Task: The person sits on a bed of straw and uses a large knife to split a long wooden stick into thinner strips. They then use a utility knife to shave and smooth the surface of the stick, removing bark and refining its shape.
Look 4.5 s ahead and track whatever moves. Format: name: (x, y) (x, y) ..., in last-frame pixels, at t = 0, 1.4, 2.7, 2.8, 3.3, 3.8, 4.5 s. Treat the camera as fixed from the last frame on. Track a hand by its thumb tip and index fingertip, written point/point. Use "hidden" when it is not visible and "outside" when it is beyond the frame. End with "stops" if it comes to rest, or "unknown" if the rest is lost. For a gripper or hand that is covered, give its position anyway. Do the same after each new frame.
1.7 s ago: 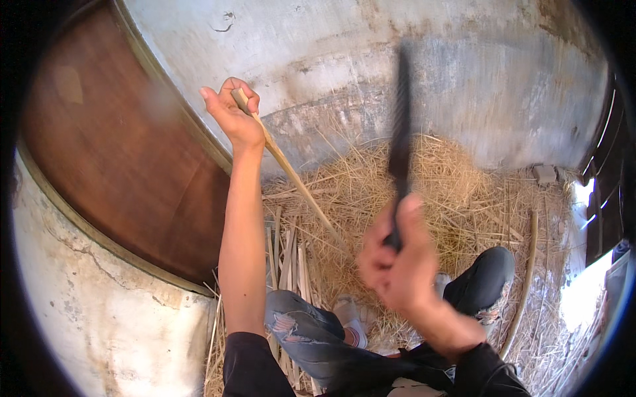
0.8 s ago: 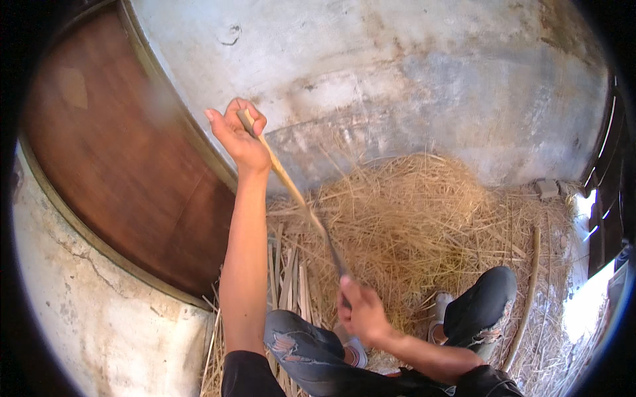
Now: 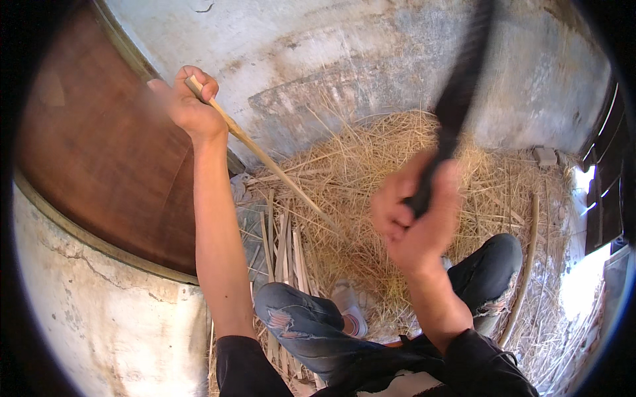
long bamboo strip: (266, 159) (257, 158) (223, 176) (221, 181) (234, 169) (248, 157) (257, 146)
large black knife: (455, 104) hidden (346, 232) (348, 241) (428, 129) (359, 174) (408, 134)
left hand: (148, 85)/(202, 80) (149, 84)/(190, 87) (229, 192)/(255, 195) (228, 197)/(255, 200) (245, 186)/(269, 191) (260, 170)/(275, 181) (267, 163)/(284, 171)
right hand: (445, 178)/(401, 204) (350, 270)/(342, 283) (354, 259)/(354, 271) (351, 262)/(348, 277) (374, 189)/(353, 210) (369, 206)/(355, 230) (402, 183)/(377, 204)

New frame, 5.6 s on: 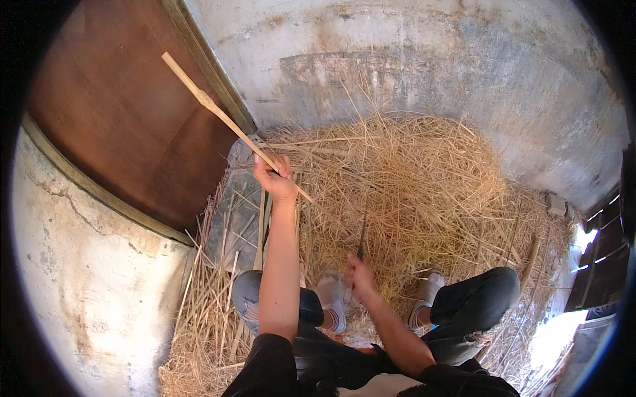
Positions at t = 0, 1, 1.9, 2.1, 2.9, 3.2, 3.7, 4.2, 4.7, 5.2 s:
long bamboo strip: (237, 129) (213, 160) (199, 197) (187, 183) (291, 122) (264, 132) (244, 140) (237, 147) (230, 149) (236, 159)
large black knife: (363, 234) (394, 217) (403, 240) (394, 234) (384, 210) (358, 189) (339, 223) (354, 272) (373, 216) (422, 192)
left hand: (251, 159)/(273, 170) (219, 170)/(242, 178) (129, 180)/(164, 165) (99, 150)/(135, 140) (217, 56)/(255, 64) (190, 76)/(227, 79) (167, 96)/(199, 96) (158, 104)/(192, 102) (153, 112)/(188, 111) (148, 119)/(185, 115)
right hand: (351, 253)/(349, 261) (390, 245)/(382, 257) (402, 258)/(390, 267) (393, 256)/(385, 265) (370, 251)/(365, 257) (363, 223)/(357, 240) (343, 247)/(342, 258) (348, 278)/(345, 284) (360, 248)/(350, 258) (380, 241)/(361, 249)

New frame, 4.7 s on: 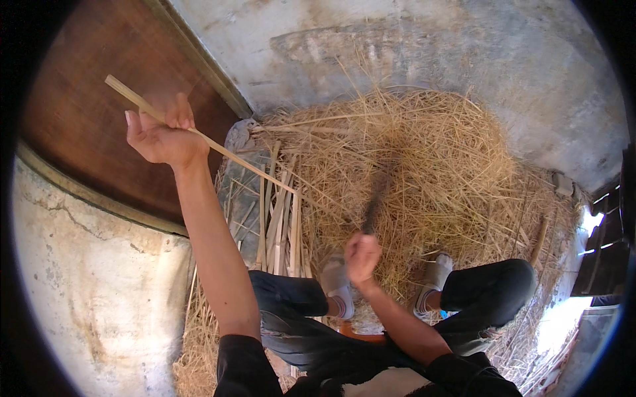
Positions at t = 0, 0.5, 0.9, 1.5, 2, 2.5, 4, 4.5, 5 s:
long bamboo strip: (211, 143) (218, 153) (225, 149) (227, 148) (228, 141) (237, 133) (198, 161) (183, 182) (239, 290)
large black knife: (376, 200) (428, 174) (360, 191) (355, 184) (344, 239) (339, 242) (453, 186) (430, 180) (411, 191)
left hand: (124, 117)/(161, 108) (119, 125)/(157, 113) (124, 119)/(165, 106) (125, 114)/(165, 103) (131, 105)/(169, 99) (142, 84)/(183, 78) (249, 170)/(263, 181) (216, 185)/(245, 192) (189, 319)/(228, 296)
right hand: (363, 235)/(354, 245) (384, 230)/(364, 238) (361, 229)/(351, 246) (352, 230)/(344, 243) (340, 261)/(334, 272) (339, 262)/(338, 271) (438, 215)/(425, 228) (418, 220)/(405, 232) (377, 232)/(378, 233)

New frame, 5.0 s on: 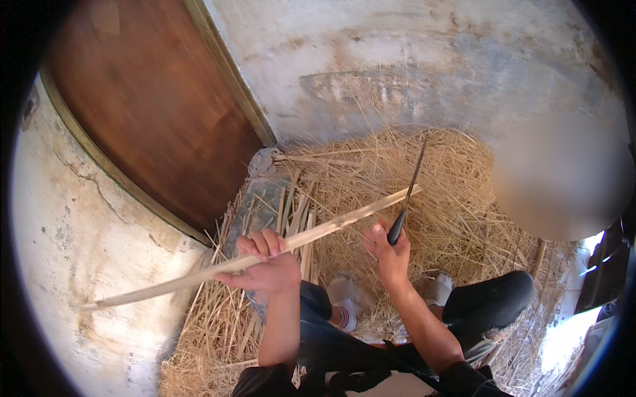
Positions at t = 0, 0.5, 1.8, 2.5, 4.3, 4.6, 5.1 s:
long bamboo strip: (266, 253) (359, 279) (329, 253) (329, 256) (329, 250) (292, 234) (163, 211)
large black knife: (408, 194) (457, 184) (437, 174) (346, 299) (393, 219) (381, 184) (526, 205)
left hand: (214, 274)/(256, 256) (344, 348)/(340, 327) (296, 318)/(306, 318) (297, 319)/(310, 318) (293, 313)/(284, 298) (265, 300)/(254, 288) (158, 202)/(160, 190)
right hand: (381, 225)/(382, 228) (404, 202)/(420, 204) (426, 203)/(433, 214) (384, 273)/(393, 262) (378, 214)/(389, 224) (405, 208)/(398, 212) (529, 231)/(527, 234)

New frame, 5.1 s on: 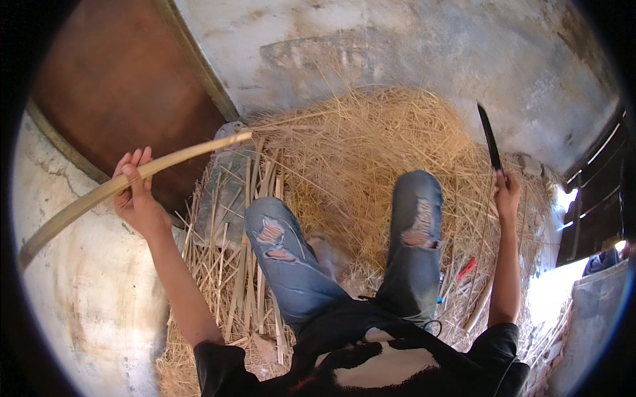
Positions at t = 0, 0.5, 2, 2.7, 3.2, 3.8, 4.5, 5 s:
long bamboo strip: (134, 175) (244, 167) (368, 181) (364, 103) (375, 127) (367, 140) (369, 146) (360, 131)
large black knife: (491, 142) (486, 259) (463, 296) hidden hidden hidden hidden hidden
blue utility knife: (440, 294) (440, 294) (485, 184) (373, 90) (376, 134) (390, 109) (461, 89) (384, 136)
left hand: (128, 164)/(131, 154) (235, 162)/(243, 154) (287, 280)/(290, 272) (350, 173)/(348, 151) (357, 184)/(360, 168) (347, 199)/(350, 181) (330, 249)/(334, 224) (343, 206)/(343, 183)
right hand: (498, 175)/(496, 178) (472, 283)/(477, 278) (486, 181)/(488, 172) (376, 111)/(378, 114) (376, 157)/(385, 153) (383, 124)/(397, 130) (462, 95)/(465, 113) (378, 158)/(395, 158)

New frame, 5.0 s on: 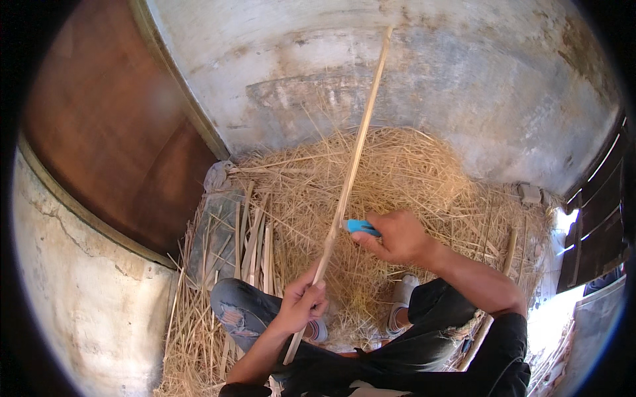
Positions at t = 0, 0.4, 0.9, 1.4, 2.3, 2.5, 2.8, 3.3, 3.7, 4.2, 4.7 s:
long bamboo strip: (343, 201) (345, 203) (356, 226) (347, 242) (281, 230) (297, 228) (314, 226) stops
blue utility knife: (362, 228) (357, 238) (383, 189) (390, 175) (418, 181) (416, 182) (408, 183) (407, 182) (406, 185) (409, 190) (404, 187)
left hand: (323, 285)/(324, 257) (326, 284)/(328, 256) (331, 306)/(334, 278) (314, 331)/(319, 304) (274, 330)/(270, 304) (284, 328)/(283, 301) (295, 325)/(295, 298) (295, 326)/(296, 299) (293, 326)/(292, 298) (293, 326)/(293, 298) (303, 323)/(301, 294)
right hand: (360, 236)/(380, 232) (355, 247)/(367, 233) (379, 191)/(394, 197) (389, 179)/(404, 184) (423, 178)/(414, 164) (421, 193)/(412, 166) (419, 196)/(409, 168) (418, 194)/(407, 168) (421, 199)/(405, 171) (425, 215)/(403, 174) (404, 208)/(398, 188)

